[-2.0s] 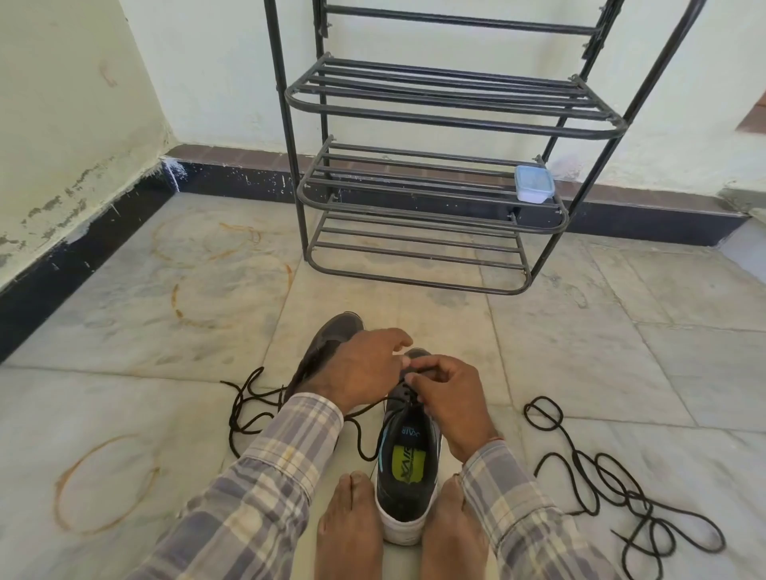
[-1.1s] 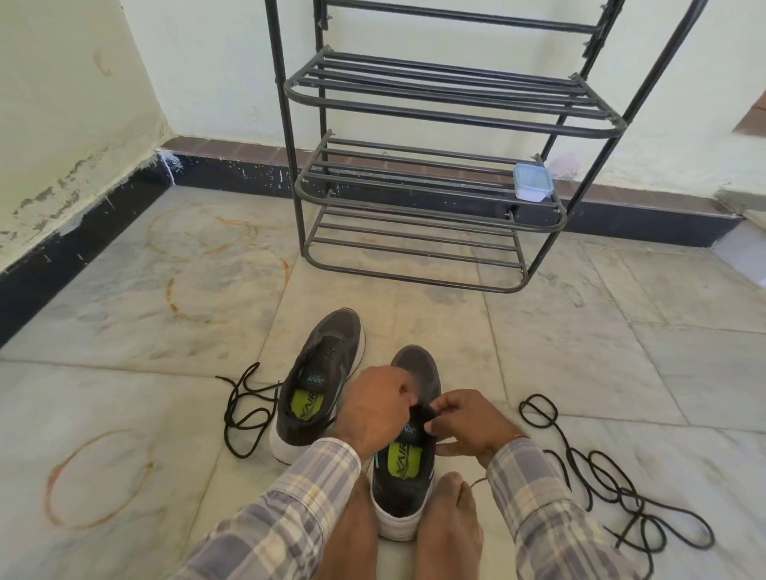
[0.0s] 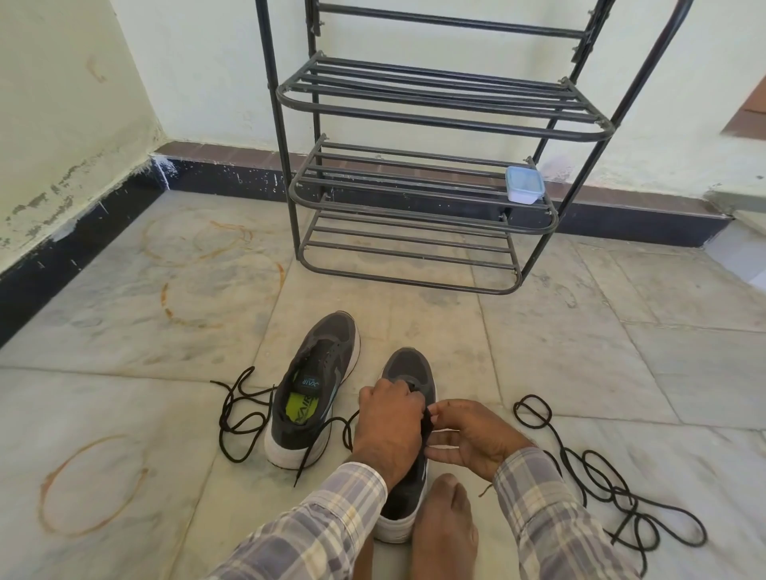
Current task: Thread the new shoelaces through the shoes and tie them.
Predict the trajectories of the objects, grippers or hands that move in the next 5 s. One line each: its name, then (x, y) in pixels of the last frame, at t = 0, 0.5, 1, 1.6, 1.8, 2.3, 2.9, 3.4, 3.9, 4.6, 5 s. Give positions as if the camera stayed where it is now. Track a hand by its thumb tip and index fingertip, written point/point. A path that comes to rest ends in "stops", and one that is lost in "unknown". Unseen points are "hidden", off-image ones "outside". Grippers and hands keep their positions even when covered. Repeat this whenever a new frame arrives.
black sneaker with white sole: (418, 454) (416, 453) (413, 446) (412, 444) (412, 443) (401, 443) (398, 445) (400, 444) (402, 448) (414, 454) (414, 455)
black shoelace: (425, 413) (421, 411) (423, 411) (434, 414) (433, 415) (414, 398) (392, 370) (405, 389) (415, 410) (421, 416) (422, 417)
left hand: (420, 415)/(419, 396) (418, 399)/(417, 380) (398, 412)/(400, 374) (397, 415)/(391, 373) (398, 410)/(394, 377) (410, 377)/(411, 372) (375, 303)/(413, 269) (372, 369)/(404, 350) (406, 407)/(417, 403) (417, 407)/(418, 403) (419, 407)/(418, 405)
right hand: (429, 424)/(419, 417) (426, 417)/(418, 418) (467, 381)/(467, 382) (490, 361)/(503, 388) (474, 377)/(487, 397) (437, 380)/(439, 383) (399, 431)/(427, 422) (418, 430)/(421, 427) stops

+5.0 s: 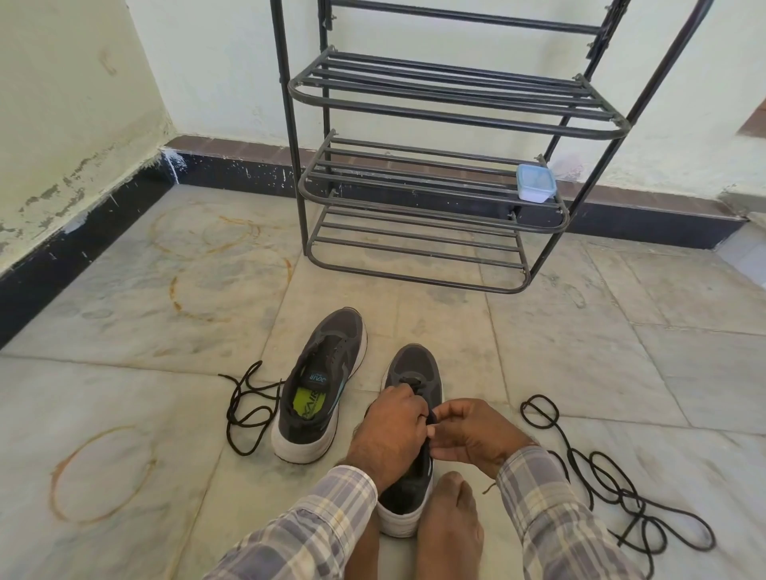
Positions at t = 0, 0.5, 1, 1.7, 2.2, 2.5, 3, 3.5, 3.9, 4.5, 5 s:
black sneaker with white sole: (421, 452) (421, 445) (416, 442) (412, 441) (413, 438) (413, 439) (413, 439) (412, 418) (405, 417) (400, 424) (398, 426)
black shoelace: (430, 415) (440, 406) (440, 415) (436, 415) (438, 400) (439, 396) (439, 405) (443, 406) (439, 406) (404, 388) (407, 380)
left hand: (426, 405)/(426, 403) (420, 407)/(417, 375) (406, 410)/(400, 367) (404, 408)/(404, 367) (402, 409)/(403, 377) (404, 404)/(399, 390) (402, 405)/(398, 393) (408, 392)/(401, 386) (394, 397)/(396, 392) stops
right hand: (423, 433)/(423, 423) (461, 391)/(456, 393) (463, 430)/(484, 444) (446, 412)/(437, 397) (513, 356)/(506, 350) (534, 344)/(537, 311) (547, 322)/(549, 309) (489, 396)/(485, 376) (481, 390)/(469, 374) (404, 392)/(400, 394) (404, 391)/(407, 404)

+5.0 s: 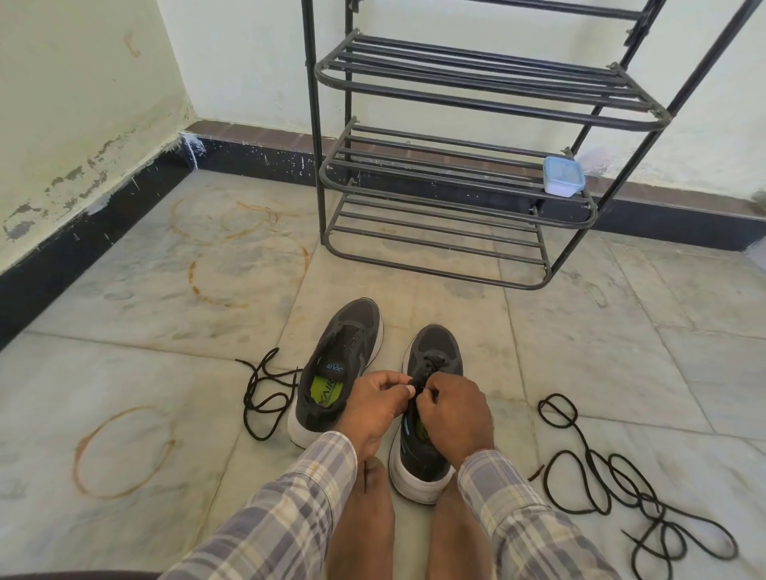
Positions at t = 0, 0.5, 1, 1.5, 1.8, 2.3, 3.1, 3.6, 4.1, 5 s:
black sneaker with white sole: (416, 419) (416, 419) (415, 419) (415, 419) (417, 418) (419, 417) (431, 409) (430, 409) stops
black shoelace: (426, 373) (426, 373) (426, 373) (422, 379) (421, 377) (419, 372) (423, 370) (425, 371) (432, 372) (441, 354)
left hand: (410, 393)/(414, 385) (413, 394)/(416, 384) (414, 392)/(419, 381) (408, 385)/(424, 377) (405, 385)/(421, 374) (386, 361)/(401, 360) (375, 332)/(387, 341) (368, 328)/(381, 345) (377, 333)/(383, 351) (437, 311)/(464, 292)
right hand: (423, 384)/(425, 397) (417, 384)/(422, 396) (418, 382)/(424, 395) (423, 380)/(423, 391) (421, 381)/(418, 389) (425, 388)/(424, 389) (448, 390)/(458, 377) (441, 391)/(456, 392) (479, 355)/(493, 386) (447, 338)/(438, 338)

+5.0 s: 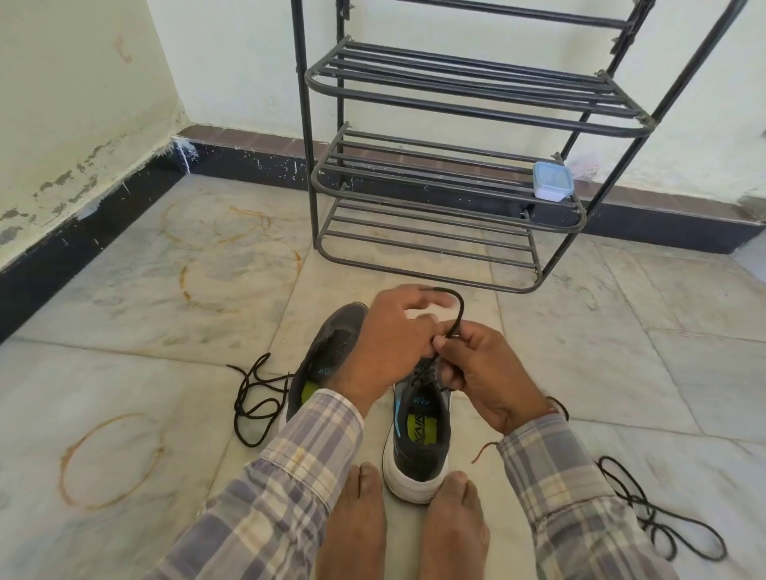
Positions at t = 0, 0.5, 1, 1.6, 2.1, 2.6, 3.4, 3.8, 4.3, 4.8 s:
black shoelace: (431, 359) (426, 367) (414, 357) (417, 386) (419, 385) (415, 385) (433, 370) (425, 371) (427, 379) (422, 375)
left hand: (427, 316)/(453, 296) (403, 360)/(422, 338) (410, 358)/(409, 328) (363, 361)/(373, 332) (390, 378)/(395, 367) (395, 378)/(397, 372) (415, 360)/(430, 361) (411, 368)/(425, 360) (418, 369)/(411, 353) (411, 381)/(414, 377)
right hand: (437, 342)/(428, 342) (445, 370)/(434, 370) (438, 359)/(420, 353) (476, 391)/(482, 376) (466, 374)/(461, 382) (422, 407)/(426, 403) (440, 361)/(427, 360) (428, 367)/(423, 364) (427, 365)/(414, 375) (435, 369)/(426, 362)

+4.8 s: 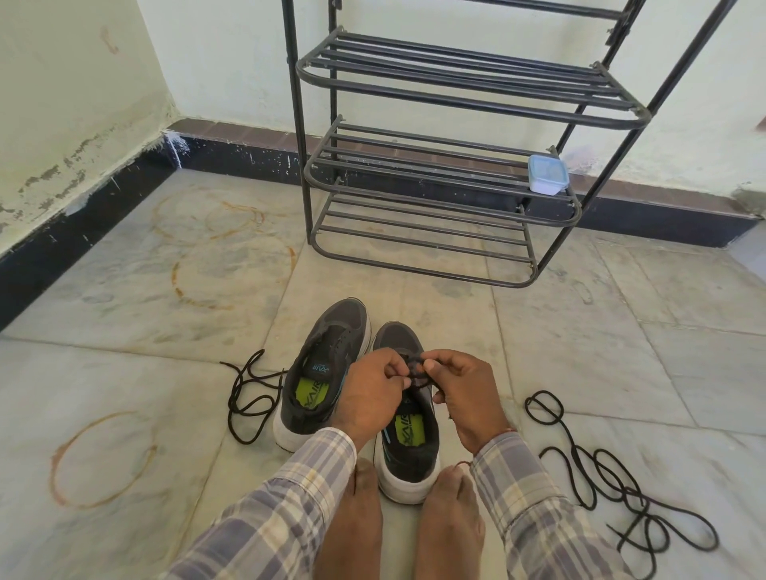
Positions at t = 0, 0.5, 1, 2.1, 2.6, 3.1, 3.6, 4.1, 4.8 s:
black sneaker with white sole: (407, 416) (407, 416) (407, 416) (407, 416) (399, 413) (424, 393) (404, 354) (429, 353) (429, 353)
black sneaker with white sole: (320, 373) (320, 373) (320, 373) (320, 373) (320, 373) (320, 373) (320, 373) (302, 375) (254, 436)
black shoelace: (415, 371) (411, 372) (410, 372) (409, 373) (421, 356) stops
black shoelace: (250, 396) (250, 396) (250, 396) (250, 396) (250, 396) (250, 396) (277, 380) (252, 360) (309, 299)
left hand: (405, 377)/(408, 373) (407, 377)/(410, 366) (400, 371)/(415, 361) (375, 353)/(380, 342) (374, 358)/(391, 349) (293, 354)/(310, 346) (268, 375)/(271, 360) (270, 374)/(274, 374) (304, 280)/(309, 282)
right hand: (430, 364)/(421, 358) (422, 370)/(420, 372) (422, 371)/(417, 374) (452, 380)/(449, 384) (378, 434)/(408, 430) (446, 411)/(451, 392) (370, 381)/(379, 354) (297, 435)/(319, 410) (312, 330)/(304, 351)

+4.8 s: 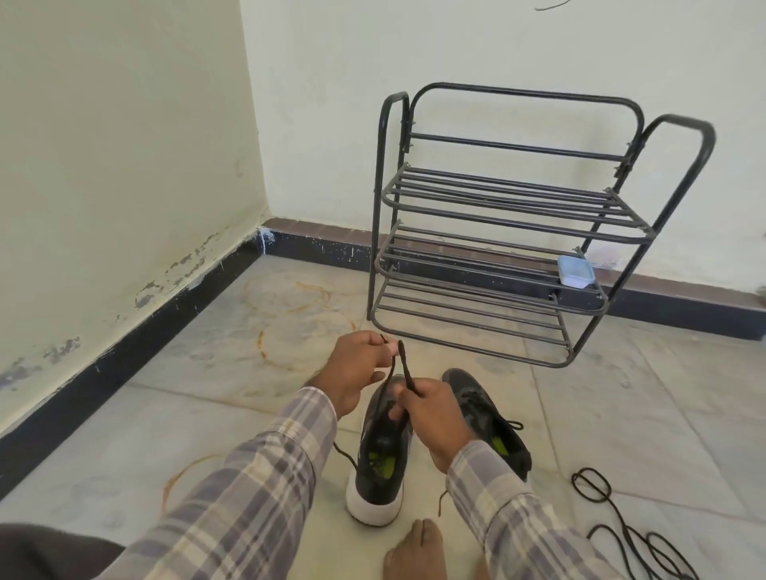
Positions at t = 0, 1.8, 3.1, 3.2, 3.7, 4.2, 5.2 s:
black shoelace: (399, 362) (415, 475) (419, 451) (434, 440) (461, 445) (467, 460) (461, 483)
left hand: (392, 349)/(397, 350) (356, 428)/(354, 430) (411, 372)/(408, 365) (440, 383)/(436, 376) (465, 402)/(460, 401) (461, 409)/(467, 406) (455, 401)/(462, 397)
right hand: (397, 387)/(390, 404) (447, 415)/(457, 440) (442, 400)/(438, 407) (449, 392)/(440, 389) (465, 399)/(460, 389) (469, 409)/(468, 405) (454, 418)/(450, 400)

